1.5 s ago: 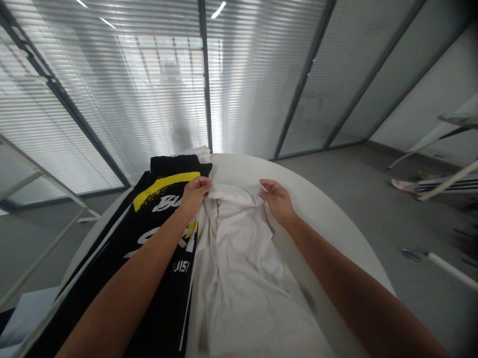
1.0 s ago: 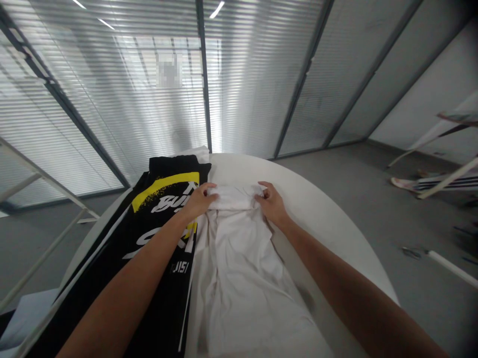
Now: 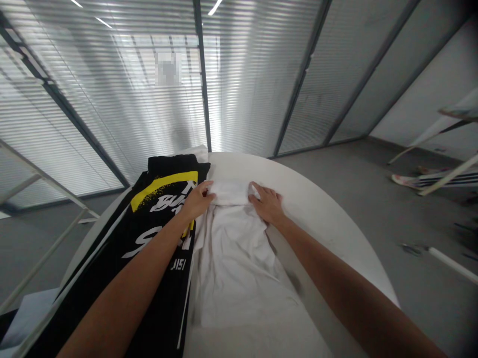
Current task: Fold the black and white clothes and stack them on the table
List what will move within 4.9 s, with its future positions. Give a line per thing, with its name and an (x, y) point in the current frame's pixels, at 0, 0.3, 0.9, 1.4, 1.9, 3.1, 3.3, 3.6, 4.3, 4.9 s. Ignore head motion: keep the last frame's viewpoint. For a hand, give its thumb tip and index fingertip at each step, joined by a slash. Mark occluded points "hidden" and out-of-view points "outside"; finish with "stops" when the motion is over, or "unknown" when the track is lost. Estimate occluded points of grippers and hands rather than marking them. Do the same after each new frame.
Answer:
white T-shirt: (239, 254) (240, 248) (236, 240) (236, 240) (236, 238) (234, 238) (234, 238) (233, 230) (235, 199) (231, 194)
left hand: (216, 196)/(214, 183) (215, 191)/(207, 175) (212, 196)/(213, 182) (209, 200)/(208, 187) (196, 195)/(201, 192) (218, 201)/(216, 192) (217, 201)/(215, 193) (216, 195)/(217, 187) (227, 208)/(226, 196) (231, 221)/(231, 208)
right hand: (252, 197)/(251, 184) (260, 196)/(259, 178) (261, 191)/(266, 176) (264, 189)/(262, 181) (273, 184)/(273, 178) (244, 203)/(246, 189) (249, 199)/(249, 189) (253, 199)/(249, 188) (256, 200)/(250, 189) (252, 199)/(245, 192)

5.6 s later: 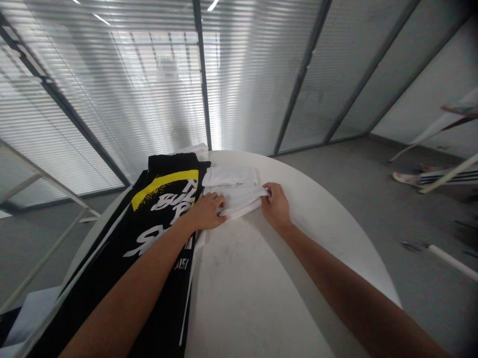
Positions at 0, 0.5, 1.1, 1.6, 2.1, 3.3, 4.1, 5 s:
white T-shirt: (235, 192) (235, 199) (233, 200) (237, 203) (241, 223) (238, 214) (241, 226) (236, 215)
left hand: (224, 216)/(223, 209) (208, 220)/(212, 222) (207, 220)/(215, 221) (214, 229)/(219, 230) (226, 234)/(228, 239) (207, 193)/(203, 182) (223, 204)/(216, 211) (209, 190)/(210, 195)
right hand: (266, 196)/(263, 186) (257, 227)/(260, 227) (253, 206)/(243, 196) (264, 205)/(251, 194) (264, 200)/(259, 203) (271, 189)/(266, 178) (258, 201)/(251, 197) (256, 195)/(255, 192)

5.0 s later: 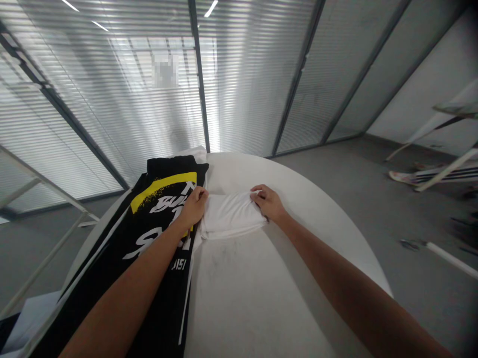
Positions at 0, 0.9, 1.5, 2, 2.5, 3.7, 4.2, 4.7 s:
white T-shirt: (233, 216) (230, 210) (230, 211) (234, 211) (237, 211) (228, 211) (226, 213) (240, 231)
left hand: (206, 192)/(207, 196) (202, 189)/(205, 191) (207, 192)/(205, 193) (210, 198)/(209, 190) (230, 215)/(226, 195) (233, 215)/(225, 195) (231, 227)/(218, 197) (181, 230)/(179, 213)
right hand: (252, 196)/(251, 193) (257, 187)/(260, 195) (250, 190)/(253, 188) (264, 191)/(262, 188) (258, 190)/(254, 189) (234, 210)/(226, 196) (233, 218)/(232, 199) (231, 229)/(222, 211)

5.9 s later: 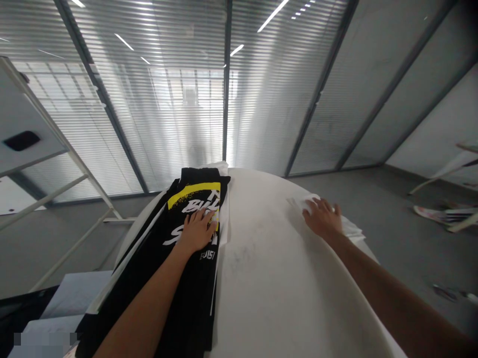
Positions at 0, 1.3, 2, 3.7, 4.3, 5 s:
black T-shirt with yellow and white print: (175, 257) (175, 257) (175, 257) (177, 257) (225, 258) (227, 265)
left hand: (215, 222)/(214, 212) (185, 209)/(181, 203) (180, 214)/(170, 204) (202, 214)/(201, 202) (296, 225)/(296, 206) (256, 234)/(258, 235)
right hand: (306, 209)/(306, 201) (261, 224)/(261, 212) stops

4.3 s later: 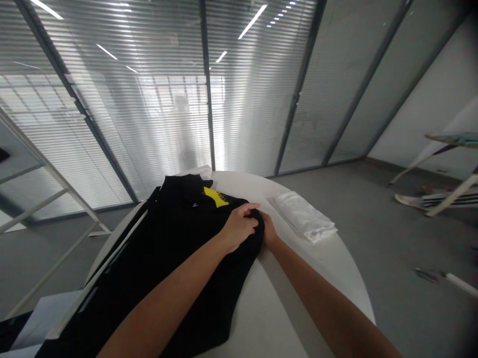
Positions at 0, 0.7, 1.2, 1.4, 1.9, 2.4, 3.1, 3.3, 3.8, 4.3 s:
black T-shirt with yellow and white print: (205, 264) (206, 269) (207, 272) (207, 272) (211, 268) (211, 247) (210, 248) stops
left hand: (258, 225)/(261, 206) (227, 237)/(230, 237) (213, 235)/(212, 231) (219, 239)/(217, 234) (219, 240)/(219, 238) (219, 238)/(219, 236) (191, 213)/(194, 207) (186, 212)/(186, 206) unknown

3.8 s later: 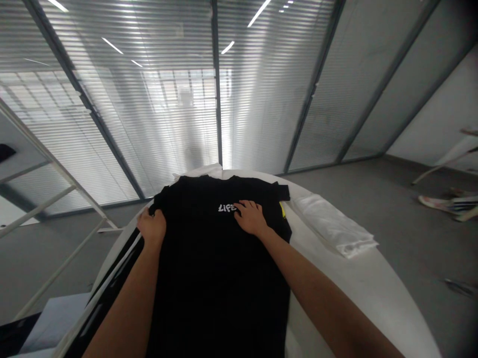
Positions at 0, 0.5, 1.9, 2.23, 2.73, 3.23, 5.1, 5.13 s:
black T-shirt with yellow and white print: (224, 264) (227, 265) (240, 287) (239, 283) (235, 280) (233, 281) (228, 280) (228, 280)
right hand: (236, 212)/(234, 204) (237, 212)/(234, 205) (274, 271)/(275, 267) (236, 213)/(238, 205) (238, 218)/(240, 207) stops

